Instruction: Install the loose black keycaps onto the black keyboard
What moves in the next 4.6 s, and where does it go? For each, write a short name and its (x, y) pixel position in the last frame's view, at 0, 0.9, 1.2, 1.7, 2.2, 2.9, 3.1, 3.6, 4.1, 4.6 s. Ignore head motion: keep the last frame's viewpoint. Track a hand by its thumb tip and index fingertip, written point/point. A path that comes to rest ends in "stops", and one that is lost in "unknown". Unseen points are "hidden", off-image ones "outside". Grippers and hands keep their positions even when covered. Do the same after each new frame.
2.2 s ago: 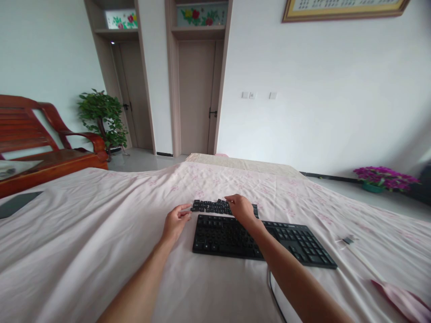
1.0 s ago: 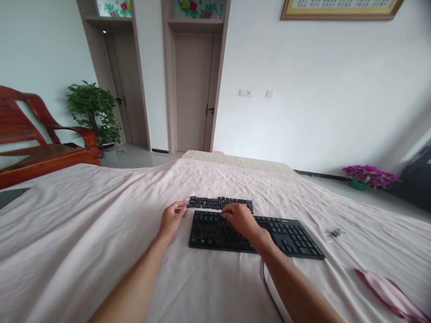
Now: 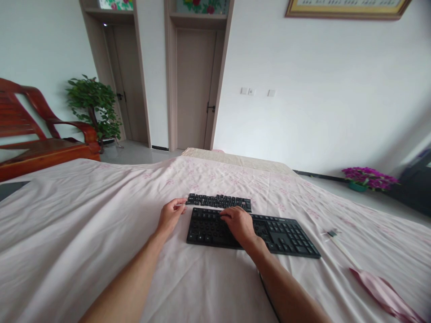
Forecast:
black keycap: (218, 196) (218, 196) (218, 196) (218, 196) (218, 196) (216, 194) (216, 193) (224, 216) stops
right hand: (224, 216)/(222, 215) (220, 217)/(218, 218) (221, 217)/(219, 220) (231, 218)/(218, 217) (223, 195)/(220, 196) (218, 194)/(217, 194) (218, 193)/(216, 191) (227, 216)/(224, 217) (225, 218)/(223, 220) (229, 218)/(223, 221)

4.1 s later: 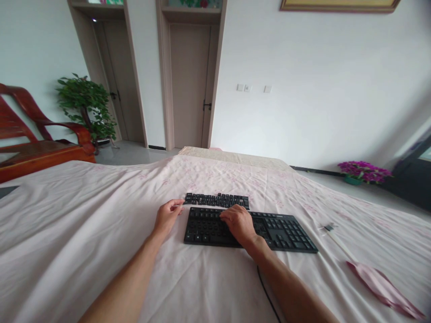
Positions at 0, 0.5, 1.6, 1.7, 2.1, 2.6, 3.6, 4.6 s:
black keycap: (220, 195) (220, 195) hidden hidden (217, 193) (217, 191) (226, 216) (225, 217)
right hand: (223, 217)/(220, 219) (226, 216)/(220, 220) (221, 191)/(220, 192) (220, 192)/(220, 192) (219, 192)/(219, 193) (220, 191)/(218, 192) (228, 218)/(225, 219) (233, 222)/(224, 220)

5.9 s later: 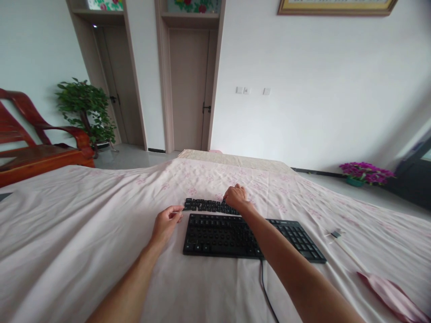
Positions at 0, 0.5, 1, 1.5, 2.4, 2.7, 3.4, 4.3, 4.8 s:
black keycap: (223, 201) (223, 199) (223, 198) (223, 196) (233, 222) stops
right hand: (227, 198)/(226, 199) (225, 197)/(225, 198) (225, 198)/(226, 199) (224, 196)/(224, 197) (234, 225)/(231, 225) (234, 226)/(232, 226) (241, 233)/(233, 226) (231, 199)/(230, 198) (229, 199)/(229, 199)

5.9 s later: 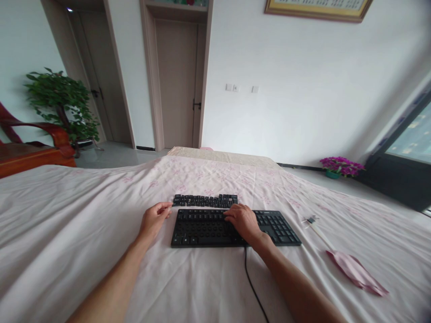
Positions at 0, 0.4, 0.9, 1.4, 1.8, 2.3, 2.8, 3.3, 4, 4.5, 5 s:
black keycap: (221, 196) (221, 196) (221, 196) (221, 196) (221, 196) (220, 195) (220, 194) (219, 192) (228, 206) (230, 214) (229, 215)
right hand: (227, 217)/(224, 216) (226, 216)/(224, 218) (228, 216)/(227, 223) (235, 224)/(225, 222) (227, 194)/(224, 193) (223, 191)/(223, 193) (221, 192)/(222, 193) (222, 191)/(221, 191) (231, 206)/(228, 205) (232, 216)/(230, 217) (232, 217)/(232, 221)

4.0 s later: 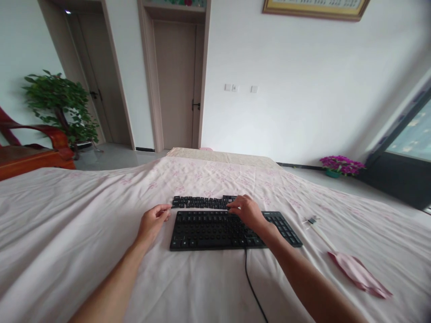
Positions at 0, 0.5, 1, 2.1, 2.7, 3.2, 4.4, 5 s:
black keycap: (228, 207) (229, 215) (229, 217) (227, 218) (227, 218) (227, 218) hidden hidden
black keycap: (224, 197) (224, 197) (224, 197) (224, 197) (224, 195) (223, 193) (234, 216) (235, 217)
right hand: (231, 208)/(227, 206) (232, 218)/(230, 218) (231, 219)/(232, 223) (231, 194)/(227, 194) (226, 194)/(226, 194) (223, 193)/(224, 194) (236, 219)/(234, 220) (242, 228)/(235, 223)

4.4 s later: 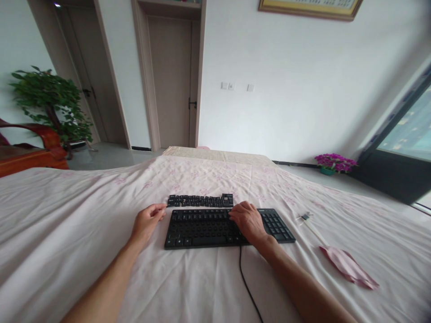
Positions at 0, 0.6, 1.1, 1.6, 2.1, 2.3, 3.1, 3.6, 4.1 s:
black keycap: (224, 196) (224, 196) (224, 196) (224, 196) (222, 193) (222, 191) (235, 213) stops
right hand: (231, 217)/(230, 218) (237, 225)/(230, 220) (233, 195)/(227, 195) (227, 193)/(224, 194) (225, 192)/(224, 193) (225, 192)/(224, 192) (237, 214)/(235, 214) stops

